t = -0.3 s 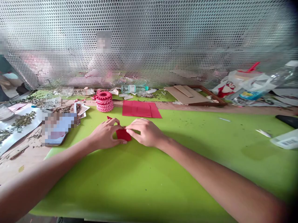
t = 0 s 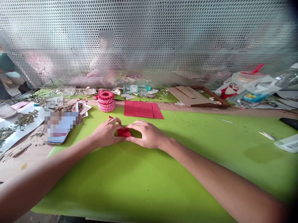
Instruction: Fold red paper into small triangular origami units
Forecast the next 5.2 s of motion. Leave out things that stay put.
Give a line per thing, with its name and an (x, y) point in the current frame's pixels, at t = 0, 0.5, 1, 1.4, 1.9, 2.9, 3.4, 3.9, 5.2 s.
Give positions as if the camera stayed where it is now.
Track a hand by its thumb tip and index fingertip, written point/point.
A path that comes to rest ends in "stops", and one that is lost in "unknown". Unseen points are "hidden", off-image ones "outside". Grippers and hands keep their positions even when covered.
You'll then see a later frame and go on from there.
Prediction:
small red paper sheet: (124, 133) (124, 130) (125, 124) (126, 124) (128, 124) (130, 128) (125, 124) (125, 125) (131, 121)
left hand: (127, 139)/(126, 131) (124, 132)/(124, 134) (125, 125)/(124, 127) (128, 129)/(125, 118) (121, 117)/(125, 116) (127, 133)/(129, 131) (126, 125)/(124, 120) (126, 125)/(127, 124) (124, 122)/(122, 113)
right hand: (126, 139)/(125, 129) (128, 134)/(126, 128) (129, 128)/(128, 124) (131, 128)/(129, 126) (131, 126)/(130, 127) (127, 130)/(129, 132) (128, 129)/(126, 124) (130, 126)/(127, 123) (130, 125)/(131, 127)

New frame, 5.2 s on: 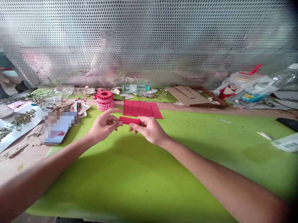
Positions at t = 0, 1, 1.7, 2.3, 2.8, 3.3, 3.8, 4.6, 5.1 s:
small red paper sheet: (129, 121) (124, 121) (123, 139) (124, 135) (124, 133) (127, 131) (127, 130) (128, 131) (126, 126)
left hand: (123, 122)/(121, 112) (127, 121)/(122, 130) (126, 131)/(126, 133) (126, 130)/(126, 132) (123, 129)/(126, 130) (124, 129)/(126, 131) (124, 129)/(126, 131) (125, 128)/(126, 131) (124, 124)/(125, 127)
right hand: (129, 124)/(130, 127) (131, 129)/(127, 124) (128, 140)/(124, 140) (127, 140)/(126, 139) (127, 133)/(128, 134) (130, 129)/(131, 132) (132, 128)/(132, 132) (130, 130)/(131, 132) (131, 125)/(130, 128)

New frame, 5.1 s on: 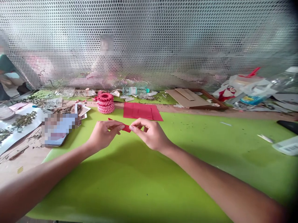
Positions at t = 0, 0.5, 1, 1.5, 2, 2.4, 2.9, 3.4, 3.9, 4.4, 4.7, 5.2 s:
small red paper sheet: (126, 128) (127, 129) (128, 129) (127, 127) (126, 125) (126, 129) (125, 127) (127, 134) (130, 134) stops
left hand: (124, 126)/(126, 129) (124, 127)/(124, 130) (125, 127)/(125, 130) (124, 125)/(123, 127) (123, 121)/(123, 128) (125, 129)/(126, 130) (123, 127)/(124, 129) (122, 135)/(126, 131) (125, 143)/(130, 139) (126, 143)/(131, 139) (126, 143)/(132, 140) (128, 145)/(132, 138)
right hand: (131, 127)/(130, 130) (131, 127)/(131, 131) (131, 126)/(133, 131) (128, 128)/(129, 131) (130, 127)/(130, 129) (128, 133)/(126, 133) (129, 132)/(130, 132) (133, 133)/(133, 136) (135, 135)/(132, 136) (132, 133)/(134, 132) (131, 133)/(133, 133) (130, 132)/(132, 129)

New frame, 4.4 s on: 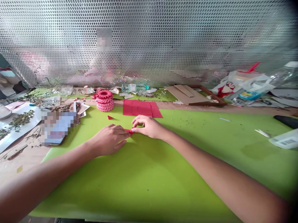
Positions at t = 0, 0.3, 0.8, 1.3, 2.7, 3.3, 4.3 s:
small red paper sheet: (130, 132) (130, 132) (130, 132) (130, 131) (125, 128) (129, 126) (127, 123)
left hand: (126, 141)/(131, 137) (126, 141)/(132, 137) (128, 143)/(133, 135) (128, 142)/(133, 136) (128, 132)/(128, 121) (127, 128)/(130, 127) (128, 125)/(125, 132)
right hand: (132, 130)/(134, 129) (131, 130)/(134, 130) (131, 129)/(132, 127) (133, 129)/(134, 127) (127, 129)/(128, 133) (130, 124)/(130, 128) (128, 126)/(128, 129)

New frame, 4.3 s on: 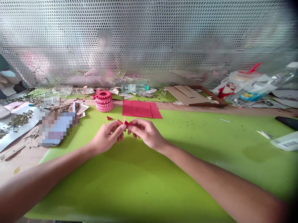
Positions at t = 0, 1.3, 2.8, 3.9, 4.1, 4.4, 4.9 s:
small red paper sheet: (126, 124) (129, 132) (125, 133) (125, 135) (124, 135) (124, 134) (125, 135)
left hand: (127, 125)/(124, 133) (125, 128)/(120, 140) (126, 128)/(125, 134) (125, 129)/(122, 138) (124, 129)/(121, 137) (123, 128)/(120, 135) (126, 130)/(124, 137)
right hand: (127, 127)/(127, 129) (128, 125)/(131, 136) (126, 129)/(129, 133) (125, 133)/(128, 136) (124, 133)/(128, 137) stops

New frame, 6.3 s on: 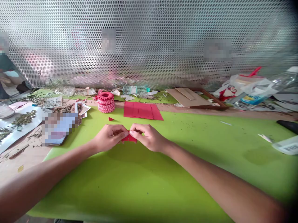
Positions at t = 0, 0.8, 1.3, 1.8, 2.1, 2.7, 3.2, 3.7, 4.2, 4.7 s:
small red paper sheet: (129, 137) (130, 127) (130, 133) (127, 126) (128, 127) (121, 130) (122, 132) (121, 131) (124, 131) (125, 125)
left hand: (129, 133)/(127, 139) (127, 125)/(121, 132) (127, 125)/(125, 136) (126, 126)/(125, 132) (124, 125)/(126, 127) (119, 128)/(119, 130) (120, 131)/(120, 133) (121, 132)/(121, 132) (123, 130)/(127, 125) (127, 130)/(123, 138)
right hand: (130, 133)/(134, 139) (133, 126)/(136, 133) (130, 133)/(133, 135) (132, 133)/(128, 132) (132, 134)/(128, 134) (130, 141)/(125, 137) (128, 140)/(126, 139) (126, 139)/(126, 136) (127, 135)/(133, 124) (128, 131)/(132, 123)

